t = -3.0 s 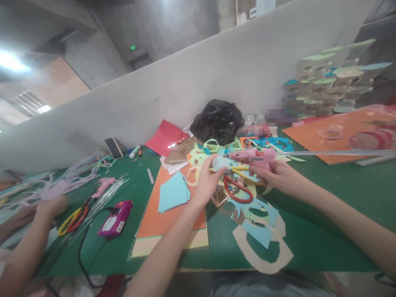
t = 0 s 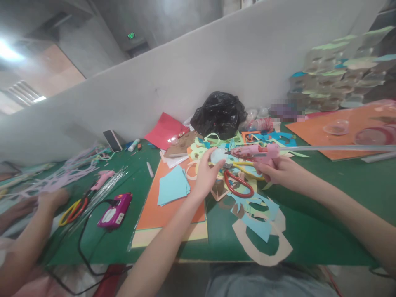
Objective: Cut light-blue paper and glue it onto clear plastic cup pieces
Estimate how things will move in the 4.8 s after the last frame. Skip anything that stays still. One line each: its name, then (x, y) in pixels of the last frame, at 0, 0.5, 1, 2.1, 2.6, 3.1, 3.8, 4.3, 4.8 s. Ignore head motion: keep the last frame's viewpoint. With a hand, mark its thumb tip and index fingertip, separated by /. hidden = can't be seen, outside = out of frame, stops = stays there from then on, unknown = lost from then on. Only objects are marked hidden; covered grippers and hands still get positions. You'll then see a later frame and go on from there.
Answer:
pink hot glue gun: (261, 152) (273, 140) (282, 150) (296, 164) stops
clear plastic cup piece with light-blue paper: (218, 157) (213, 154) (208, 150) (212, 155) (213, 156) (220, 156) (224, 159) stops
clear plastic cup piece: hidden hidden hidden (256, 102) (255, 97) (247, 109) (225, 143) (222, 146) (222, 148)
left hand: (223, 159)/(217, 149) (218, 156)/(212, 147) (212, 153)/(205, 145) (214, 157)/(207, 150) (217, 158)/(210, 150) (224, 160)/(217, 150) (230, 163)/(223, 152) stops
right hand: (251, 163)/(270, 179) (267, 147)/(271, 154) (283, 156)/(289, 152) unknown

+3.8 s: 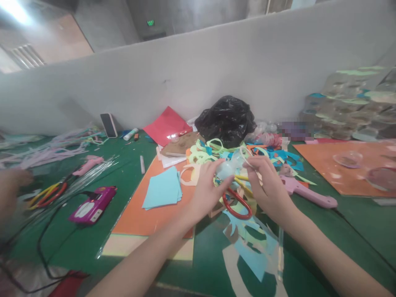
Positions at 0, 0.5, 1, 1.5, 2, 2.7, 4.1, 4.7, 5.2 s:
clear plastic cup piece: (241, 161) (236, 163) (234, 164) (234, 167) (240, 169) (246, 168) (247, 167) stops
left hand: (231, 176)/(226, 162) (232, 177)/(226, 163) (231, 177)/(225, 163) (230, 176)/(225, 161) (230, 177)/(228, 162) (229, 176)/(226, 161) (225, 174)/(225, 160) stops
right hand: (250, 169)/(245, 170) (248, 173)/(243, 172) (246, 175)/(241, 176) (242, 178)/(245, 162) (242, 177)/(244, 155) (243, 177)/(244, 158) stops

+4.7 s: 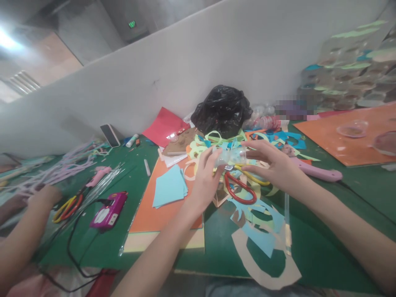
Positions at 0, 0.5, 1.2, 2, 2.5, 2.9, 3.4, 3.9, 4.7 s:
clear plastic cup piece with light-blue paper: (223, 157) (223, 157) (218, 159) (217, 161) (225, 162) (233, 169) (224, 162) (227, 206) (225, 213)
clear plastic cup piece: (238, 154) (237, 154) (234, 153) (223, 150) (227, 150) (233, 155) (222, 149) (222, 192) (224, 200)
left hand: (223, 165)/(223, 150) (223, 165)/(221, 151) (225, 164)/(218, 151) (223, 162)/(216, 158) (230, 165)/(221, 162) (238, 174)/(230, 166) (229, 164)/(220, 159) (227, 214)/(224, 196) (183, 199)/(171, 188)
right hand: (242, 167)/(240, 147) (241, 166)/(239, 147) (240, 165)/(240, 140) (248, 158)/(242, 139) (246, 159)/(241, 145) (248, 158)/(243, 146) (245, 162)/(241, 161) (248, 159)/(245, 158) (249, 159)/(246, 160)

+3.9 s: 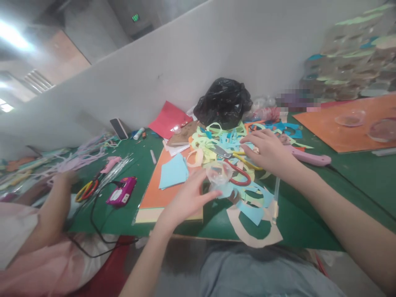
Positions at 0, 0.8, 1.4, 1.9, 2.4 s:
clear plastic cup piece: (218, 173) (221, 181) stops
light-blue paper sheet: (174, 172) (174, 172) (173, 169) (170, 170) (165, 170)
left hand: (221, 190)/(220, 176) (184, 182)/(174, 173) (180, 181)/(175, 177) (159, 176)/(161, 172) (149, 179)/(149, 177)
right hand: (243, 145)/(241, 145) (244, 145)/(242, 147) (241, 148)/(240, 151) (241, 148)/(236, 148) (242, 145)/(235, 138)

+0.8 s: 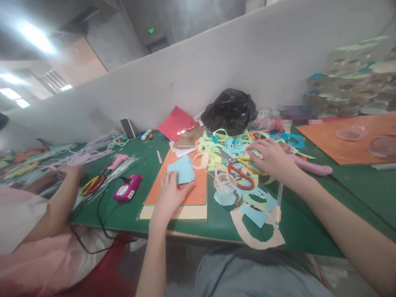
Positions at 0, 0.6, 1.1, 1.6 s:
light-blue paper sheet: (181, 170) (180, 169) (178, 169) (173, 168)
left hand: (189, 183)/(179, 173) (185, 181)/(180, 177) (166, 174)/(168, 170) (157, 175)/(157, 174)
right hand: (249, 151)/(247, 153) (246, 153)/(244, 156) (246, 153)/(241, 153) (248, 149)/(242, 142)

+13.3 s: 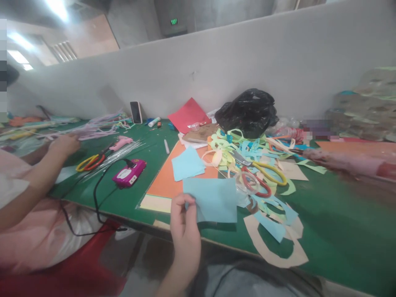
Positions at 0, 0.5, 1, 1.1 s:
light-blue paper sheet: (210, 200) (207, 198) (209, 174) (223, 168)
left hand: (190, 204)/(190, 205) (186, 203)/(187, 204) (183, 182)/(181, 174) (199, 174)/(198, 165)

